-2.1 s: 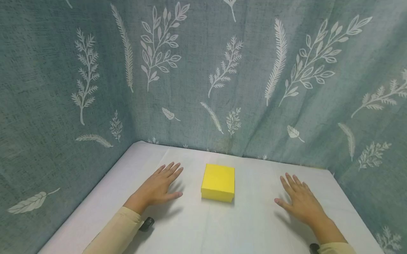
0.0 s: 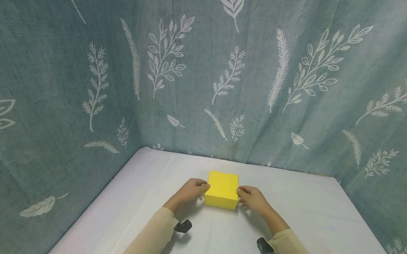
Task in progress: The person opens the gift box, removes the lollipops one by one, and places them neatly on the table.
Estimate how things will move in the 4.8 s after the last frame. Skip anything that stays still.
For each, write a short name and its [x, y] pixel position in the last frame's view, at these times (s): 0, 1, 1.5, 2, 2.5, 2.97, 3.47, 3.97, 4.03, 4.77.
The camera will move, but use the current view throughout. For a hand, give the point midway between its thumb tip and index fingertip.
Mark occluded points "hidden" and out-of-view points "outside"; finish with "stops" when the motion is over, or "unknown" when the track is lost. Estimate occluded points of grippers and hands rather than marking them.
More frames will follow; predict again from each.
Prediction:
yellow box lid: [222, 186] [223, 181] [228, 176] [242, 178] [255, 179] [268, 191] [285, 210] [302, 227] [304, 229] [309, 241]
left hand: [204, 184] [205, 179] [210, 171] [222, 170] [231, 176] [245, 189] [261, 204] [276, 222] [278, 226] [285, 244]
right hand: [231, 189] [232, 183] [238, 176] [252, 175] [265, 179] [279, 185] [294, 201] [309, 216] [310, 217] [318, 237]

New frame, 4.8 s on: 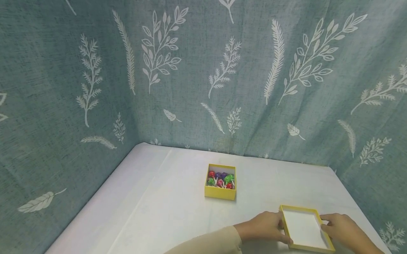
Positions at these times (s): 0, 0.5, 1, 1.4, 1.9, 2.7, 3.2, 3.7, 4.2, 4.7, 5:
left hand: [282, 233] [284, 234] [282, 230] [267, 203] [231, 182] [215, 174] [218, 176] [217, 177] [221, 176] [220, 182] [221, 183]
right hand: [314, 225] [316, 227] [312, 214] [286, 198] [248, 177] [225, 176] [230, 176] [228, 178] stops

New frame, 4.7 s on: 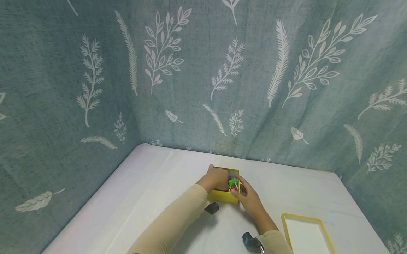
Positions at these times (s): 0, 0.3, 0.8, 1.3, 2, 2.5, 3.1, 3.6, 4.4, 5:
pink lollipop: hidden hidden hidden hidden [225, 175] [218, 171] [209, 166] [199, 173] stops
left hand: [220, 185] [221, 186] [222, 185] [222, 188] [221, 174] [224, 174] [206, 165] [196, 173] stops

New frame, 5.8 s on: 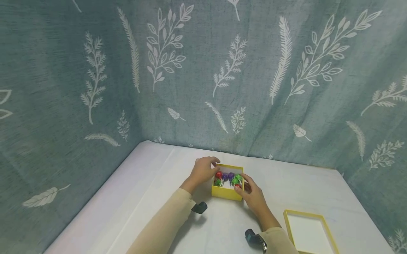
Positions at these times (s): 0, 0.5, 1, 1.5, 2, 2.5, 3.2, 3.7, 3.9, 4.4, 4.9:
purple lollipop: [225, 177] hidden hidden hidden [227, 172] [222, 164] [201, 162] [194, 167] stops
left hand: [215, 165] [222, 176] [222, 176] [221, 177] [224, 173] [219, 164] [199, 163] [191, 166] stops

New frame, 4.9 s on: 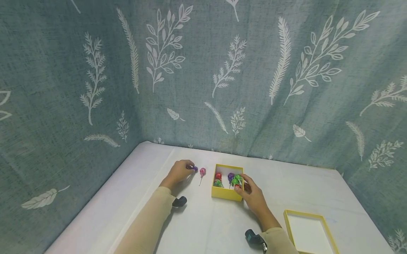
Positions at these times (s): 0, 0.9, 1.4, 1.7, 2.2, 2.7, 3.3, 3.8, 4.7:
purple lollipop: [231, 176] [231, 176] [231, 176] [231, 176] hidden hidden hidden [233, 173] [223, 162]
left hand: [190, 168] [199, 163] [216, 163] [223, 168] [227, 171] [226, 175] [228, 180] [229, 175] [220, 163]

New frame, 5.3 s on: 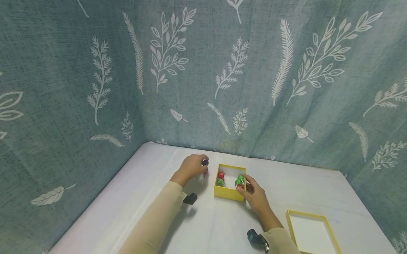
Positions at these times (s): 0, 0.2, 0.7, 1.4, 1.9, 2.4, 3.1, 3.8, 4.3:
purple lollipop: [205, 162] [201, 162] [192, 164] [188, 166] stops
left hand: [202, 163] [198, 163] [189, 164] [186, 166] [186, 165] [184, 165] [204, 163] [230, 170] [235, 181]

